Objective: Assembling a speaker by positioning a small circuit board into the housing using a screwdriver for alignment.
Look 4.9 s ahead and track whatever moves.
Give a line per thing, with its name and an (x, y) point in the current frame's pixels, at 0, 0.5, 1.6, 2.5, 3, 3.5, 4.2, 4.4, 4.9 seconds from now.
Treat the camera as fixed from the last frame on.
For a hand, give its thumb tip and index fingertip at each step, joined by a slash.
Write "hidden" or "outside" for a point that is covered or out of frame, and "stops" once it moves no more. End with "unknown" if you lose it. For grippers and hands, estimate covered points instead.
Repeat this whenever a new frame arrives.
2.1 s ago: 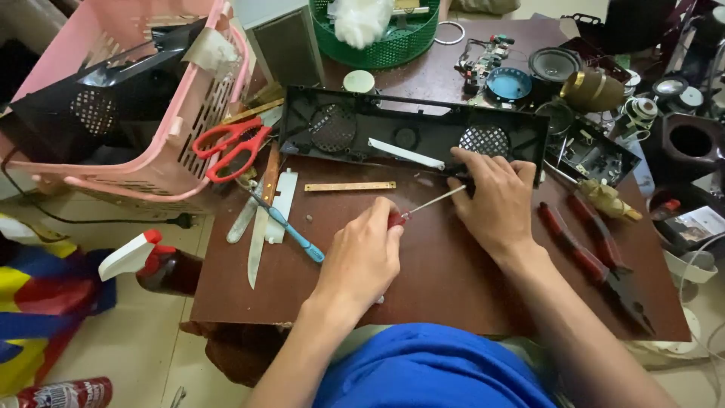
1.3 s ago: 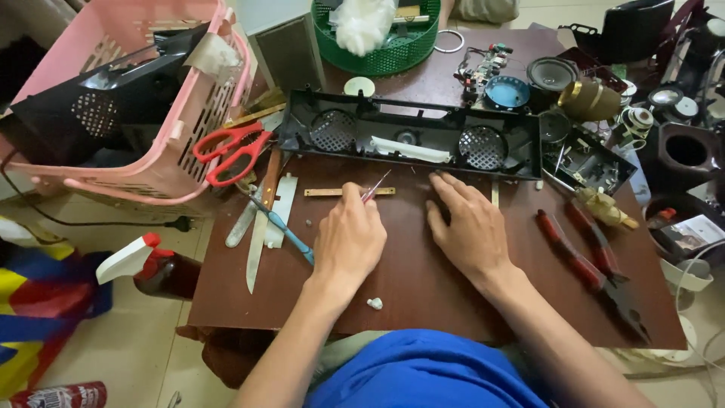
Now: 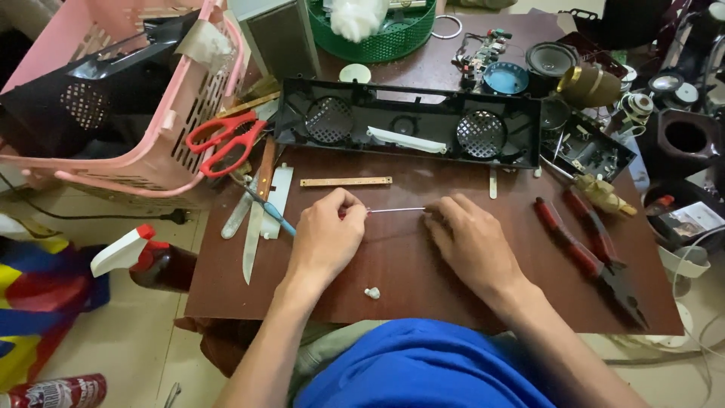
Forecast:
white plastic strip: (407, 139) (407, 139) (407, 139) (407, 139) (407, 139) (407, 139) (407, 139) (407, 139) (421, 162)
red-handled screwdriver: (375, 211) (371, 204) (412, 183) (431, 190) (434, 186) (424, 194) (408, 213) (398, 214) (414, 182)
left hand: (359, 214)/(369, 216) (357, 210)/(366, 212) (411, 195)/(406, 186) (431, 201)/(406, 210) (436, 207)/(420, 190) (440, 213)/(395, 187) (403, 212)/(385, 239) (393, 224)/(374, 230) (407, 167)/(415, 161)
right hand: (434, 226)/(431, 212) (472, 175)/(488, 126) (455, 164)/(455, 158) (454, 166)/(454, 160) (451, 171)/(452, 164) (450, 171)/(452, 166) (442, 174)/(453, 164) stops

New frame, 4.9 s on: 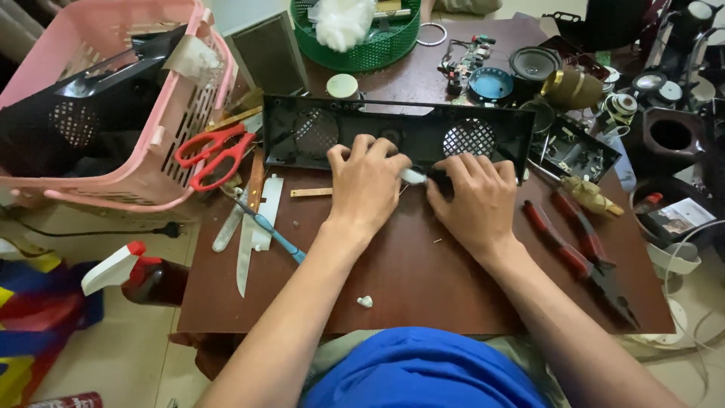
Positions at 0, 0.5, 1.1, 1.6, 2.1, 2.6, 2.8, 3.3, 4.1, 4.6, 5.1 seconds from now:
black plastic speaker housing: (395, 137) (394, 140) (390, 141) (390, 141) (390, 141) (390, 141) (390, 141) (390, 141) (395, 139) (398, 161) (395, 169)
white plastic strip: (403, 172) (408, 195) (402, 234) (406, 236) (374, 214) (376, 178) (377, 180) (391, 162) (389, 154) (395, 171) (387, 176)
red-handled screwdriver: (402, 189) (397, 194) (390, 201) (391, 200) (395, 190) (376, 222) stops
left hand: (395, 176)/(403, 169) (402, 205)/(412, 189) (392, 246)/(406, 217) (388, 244)/(407, 223) (403, 192)/(381, 194) (365, 168)/(363, 172) (361, 170)/(346, 161) (365, 153)/(361, 156) (367, 153)/(353, 141) (376, 172)/(358, 176) (408, 186)/(389, 201)
right hand: (430, 180)/(442, 169) (440, 189)/(448, 154) (438, 254)/(433, 237) (430, 253)/(424, 229) (406, 242)/(402, 219) (413, 187)/(408, 175) (417, 179)/(412, 167) (429, 162)/(429, 152) (427, 161)/(426, 157) (433, 168)/(432, 165) (423, 149)/(425, 140)

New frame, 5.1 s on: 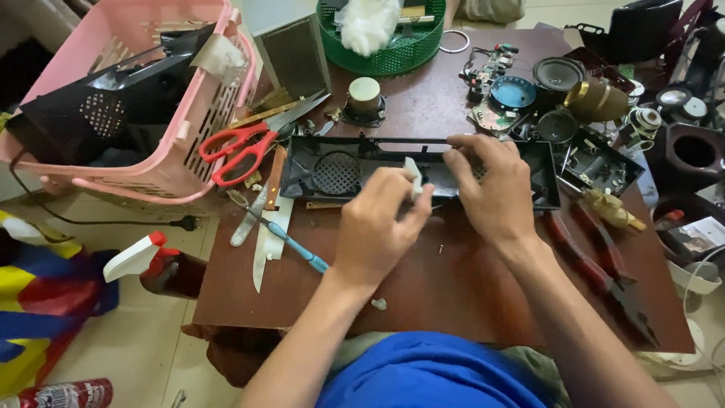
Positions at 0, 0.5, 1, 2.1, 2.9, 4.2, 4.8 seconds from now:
white plastic strip: (413, 178) (410, 141) (420, 147) (421, 141) (416, 145) (411, 145) (416, 138)
left hand: (430, 188)/(411, 203) (448, 182)/(438, 177) (385, 150)/(377, 121) (382, 134)/(387, 134) (380, 135)/(385, 136) (362, 145)/(376, 130) (380, 134)/(389, 121)
right hand: (446, 153)/(448, 144) (446, 165)/(438, 153) (460, 145)/(453, 136) (461, 151)/(454, 128) (462, 149)/(454, 135) (450, 150)/(448, 141) (456, 144)/(454, 130)

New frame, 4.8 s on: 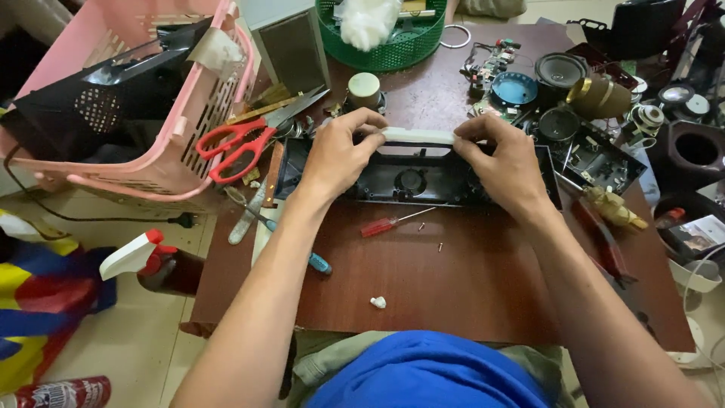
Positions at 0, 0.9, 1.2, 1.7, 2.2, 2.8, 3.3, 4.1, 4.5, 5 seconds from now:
white plastic strip: (417, 136) (454, 125) (437, 119) (413, 132) (411, 141) (409, 146) stops
left hand: (380, 132)/(389, 118) (415, 128)/(415, 97) (402, 124)/(407, 106) (379, 131)/(385, 117) (377, 140)/(384, 129) (371, 144)/(385, 139) (345, 147)/(372, 134) (356, 151)/(374, 139) (359, 147)/(374, 134) (359, 146)/(374, 138)
right hand: (457, 142)/(455, 128) (455, 125)/(458, 103) (451, 135)/(453, 105) (450, 137)/(446, 121) (447, 141)/(446, 126) (443, 149)/(440, 137) stops

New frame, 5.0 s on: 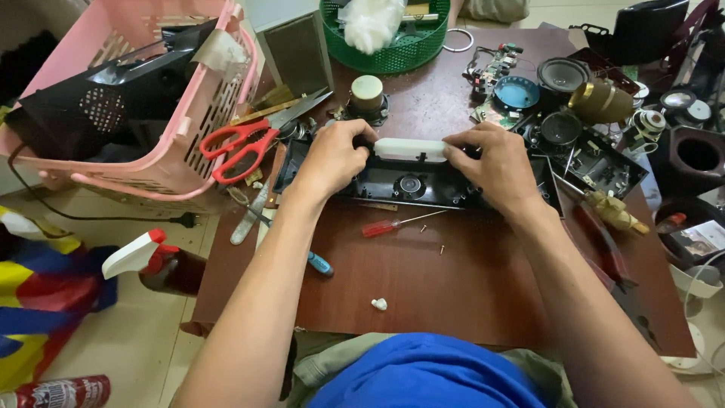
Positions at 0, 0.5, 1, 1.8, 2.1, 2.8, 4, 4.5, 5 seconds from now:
left hand: (362, 148)/(377, 140) (362, 150)/(376, 140) (363, 152)/(378, 141) (371, 150)/(383, 144) (376, 153)/(381, 136) (381, 146)/(382, 134) (387, 156)/(389, 147) (384, 154)/(387, 144) (376, 160)/(383, 142)

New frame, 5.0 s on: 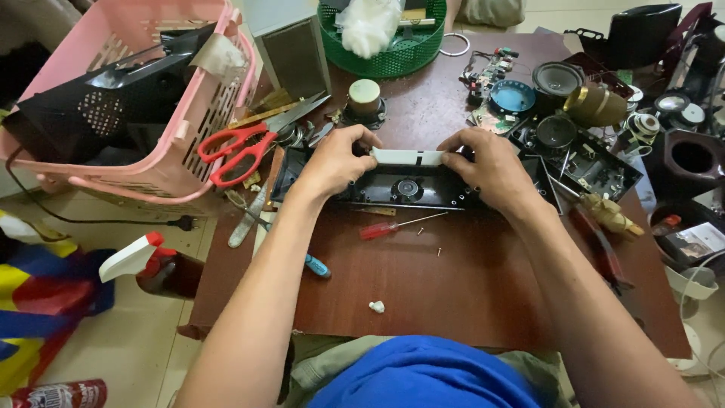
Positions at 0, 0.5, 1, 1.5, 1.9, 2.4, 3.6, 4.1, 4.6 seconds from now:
white plastic strip: (408, 158) (409, 157) (409, 155) (413, 144) (415, 197) (407, 213) (405, 204) (406, 214) (408, 212)
left hand: (373, 163)/(380, 145) (373, 162)/(380, 146) (375, 163)/(380, 146) (376, 140)/(387, 125) (378, 192)/(391, 187) (372, 211)/(383, 209) (384, 215)/(371, 185) (373, 208)/(372, 206) (373, 208)/(373, 205)
right hand: (444, 160)/(444, 151) (445, 167)/(443, 150) (445, 162)/(444, 145) (445, 147)/(443, 125) (455, 205)/(452, 191) (441, 230)/(439, 218) (433, 219)/(427, 201) (433, 225)/(429, 209) (445, 225)/(445, 214)

